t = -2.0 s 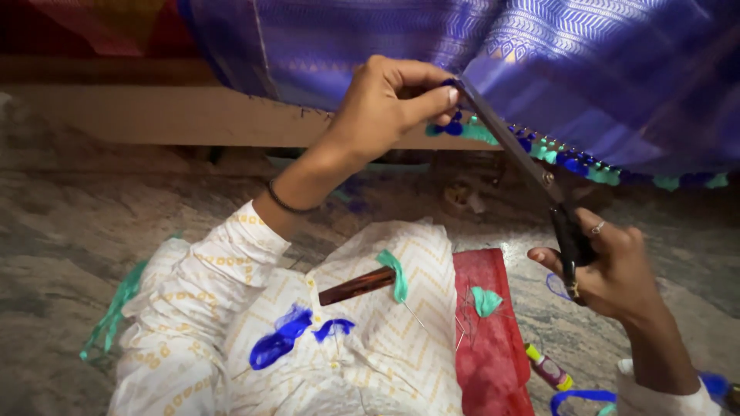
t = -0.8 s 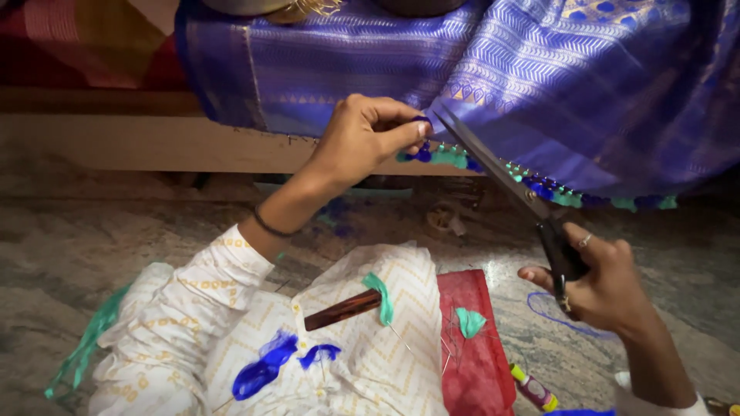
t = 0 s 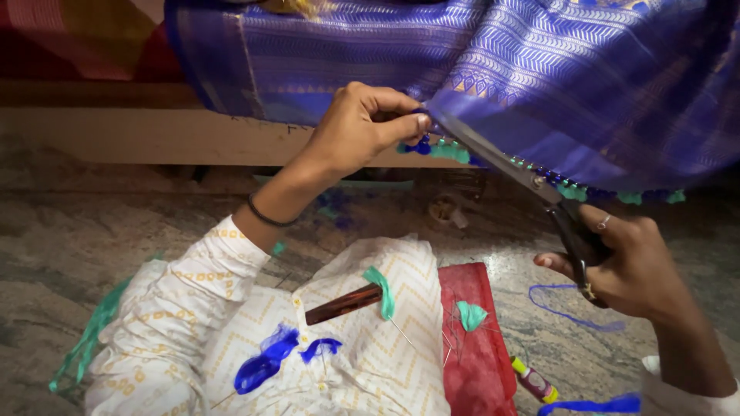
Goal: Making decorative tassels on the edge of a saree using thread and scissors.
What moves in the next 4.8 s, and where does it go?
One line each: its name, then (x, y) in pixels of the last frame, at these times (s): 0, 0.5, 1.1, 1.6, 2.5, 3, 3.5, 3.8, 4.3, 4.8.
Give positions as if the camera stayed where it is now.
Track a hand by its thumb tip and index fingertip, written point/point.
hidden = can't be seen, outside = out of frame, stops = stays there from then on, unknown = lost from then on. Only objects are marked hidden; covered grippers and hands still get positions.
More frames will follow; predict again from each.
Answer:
black-handled scissors: (543, 188) (541, 181) (540, 180) (545, 181) (541, 178) (531, 183) (537, 184) (524, 182) (529, 186) (526, 177)
left hand: (422, 122)/(429, 121) (425, 122)/(430, 125) (419, 129)/(430, 126) (422, 132)/(430, 128) (418, 131)/(423, 133) (416, 129)/(421, 128) (414, 126)/(419, 128) (417, 130)/(423, 129) (414, 130)/(420, 132) (411, 127)/(415, 129)
right hand: (535, 262)/(568, 243) (546, 250)/(576, 238) (554, 256)/(582, 240) (567, 246)/(579, 226) (552, 245)/(571, 223) (539, 249)/(576, 240) (539, 250)/(567, 238) (529, 248)/(549, 229) (535, 252)/(559, 235) (554, 238)/(569, 224)

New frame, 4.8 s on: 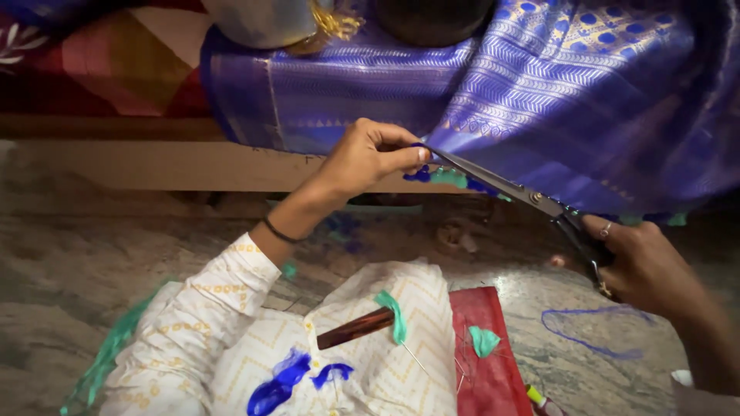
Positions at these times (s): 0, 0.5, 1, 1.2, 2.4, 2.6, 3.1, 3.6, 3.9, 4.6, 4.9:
black-handled scissors: (539, 201) (539, 202) (556, 201) (561, 201) (557, 195) (559, 189) (581, 289) outside outside outside outside
purple silk saree with tassels: (476, 106) (478, 105) (477, 103) (475, 105) (475, 106) (476, 104) (479, 105) (465, 117) (458, 122) (459, 118) (454, 124)
left hand: (425, 157)/(430, 159) (422, 155)/(428, 155) (428, 152)/(433, 155) (431, 152)/(433, 156) (430, 154)/(435, 159) (431, 155)/(435, 159) (420, 251)/(433, 234) (464, 177)/(473, 176) (465, 180)/(474, 177) (443, 200)/(445, 203) (438, 218)/(439, 214)
right hand: (569, 262)/(584, 247) (562, 266)/(579, 250) (575, 269)/(598, 253) (573, 275)/(596, 255) (579, 271)/(594, 245) (597, 259)/(613, 241) (561, 328)/(580, 318) outside outside (452, 191)/(441, 197) (462, 187)/(451, 192)

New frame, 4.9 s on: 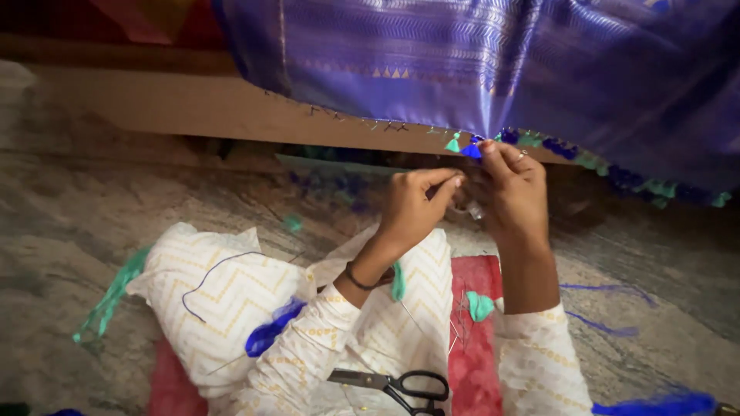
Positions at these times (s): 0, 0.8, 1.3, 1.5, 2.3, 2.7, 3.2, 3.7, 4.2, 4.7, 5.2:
black-handled scissors: (384, 384) (384, 384) (384, 384) (384, 384) (514, 330) (613, 249) (597, 238) (604, 240) (595, 231) (609, 233) (628, 217)
purple silk saree with tassels: (491, 69) (519, 73) (522, 71) (525, 72) (549, 82) (537, 80) (526, 79) (523, 77) (523, 78) (522, 77) (533, 72)
left hand: (459, 176)/(460, 172) (512, 157)/(496, 143) (514, 164)/(502, 156) (506, 159)/(497, 155) (583, 120)/(593, 117) (572, 104)/(579, 109) (560, 100)/(569, 107) (551, 105)/(556, 112) (543, 107)/(552, 111) (531, 112)/(537, 117) (531, 120)/(541, 126)
right hand: (490, 144)/(476, 149) (521, 165)/(514, 166) (523, 203)/(524, 196) (471, 298)/(459, 295) (511, 343)/(511, 346) (561, 303)/(598, 303) (551, 290)/(594, 299) (555, 297)/(592, 302) (554, 288)/(591, 294) (570, 291)/(605, 284) (601, 291)/(638, 270)

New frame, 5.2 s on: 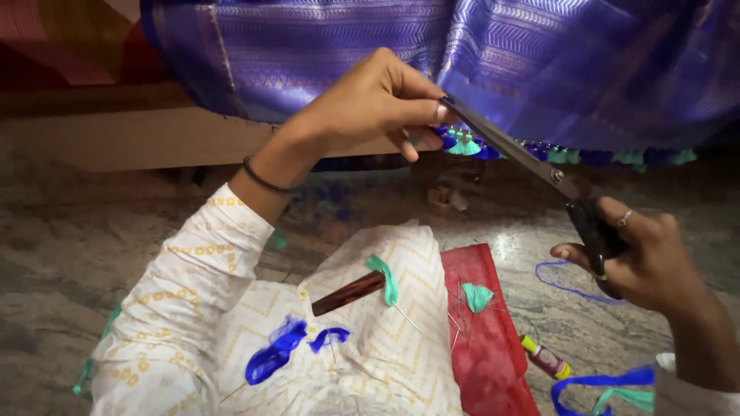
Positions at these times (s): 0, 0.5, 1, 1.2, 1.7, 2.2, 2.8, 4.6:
black-handled scissors: (560, 183) (574, 178) (555, 178) (553, 173) (566, 177) (528, 248) (400, 357) (400, 357)
purple silk saree with tassels: (453, 67) (451, 70) (451, 71) (450, 72) (453, 73) (444, 63) (431, 60) (459, 61)
left hand: (443, 109)/(457, 114) (436, 112)/(448, 116) (433, 119)/(441, 125) (435, 118)/(444, 122) (437, 115)/(442, 120) (377, 207)/(385, 190) (418, 115)/(425, 111) (418, 120)/(424, 125)
right hand: (554, 255)/(585, 230) (577, 247)/(611, 230) (549, 255)/(577, 226) (548, 247)/(573, 216) (557, 255)/(594, 227) (517, 288)/(527, 263) (433, 332)/(417, 318) unknown

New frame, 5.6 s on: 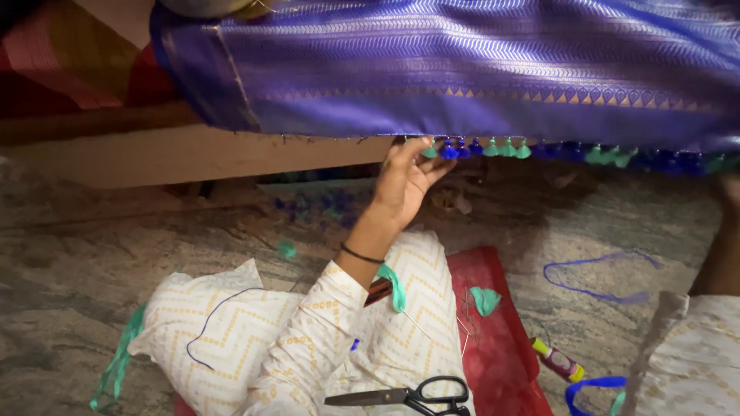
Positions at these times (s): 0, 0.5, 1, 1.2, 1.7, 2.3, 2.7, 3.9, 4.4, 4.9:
black-handled scissors: (402, 396) (402, 396) (402, 396) (402, 396) (402, 396) (402, 396) (402, 396) hidden hidden (557, 214)
purple silk saree with tassels: (457, 72) (459, 71) (452, 76) (451, 82) (446, 72) (443, 80) (445, 90) (453, 125) stops
left hand: (423, 144)/(430, 139) (437, 146)/(432, 132) (446, 137)/(454, 138) (439, 133)/(448, 133) (442, 151)/(452, 151) (431, 167)/(432, 165) (418, 130)/(421, 128) (446, 160)/(436, 147) (448, 161)/(441, 155) (453, 164)/(448, 163)

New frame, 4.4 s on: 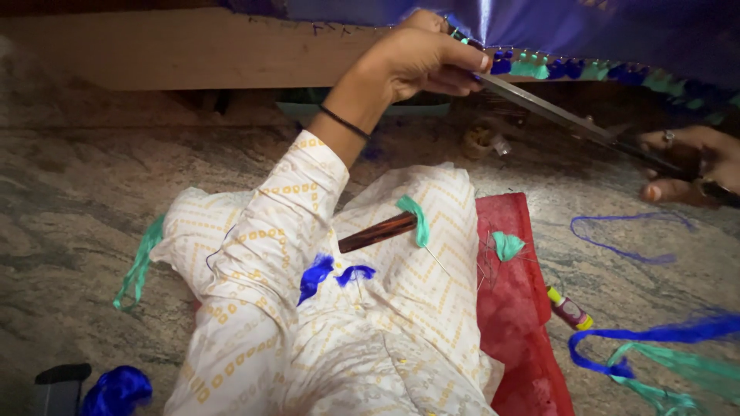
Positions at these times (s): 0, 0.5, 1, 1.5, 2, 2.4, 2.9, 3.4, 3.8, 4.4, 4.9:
black-handled scissors: hidden (598, 128) (589, 144) (593, 131) (594, 135) (591, 134) (587, 131) (593, 137) (585, 135) (550, 203) (429, 332)
purple silk saree with tassels: (495, 23) (502, 22) (493, 18) (494, 5) outside outside outside outside outside outside outside
left hand: (486, 58)/(478, 55) (491, 62)/(484, 64) (482, 66)/(475, 69) (482, 61)/(476, 64) (476, 62)/(471, 66) (479, 61)/(474, 65) (477, 61)/(475, 64) (480, 60)/(477, 65) (480, 62)/(477, 65) (488, 55)/(488, 62) (475, 61)/(484, 67)

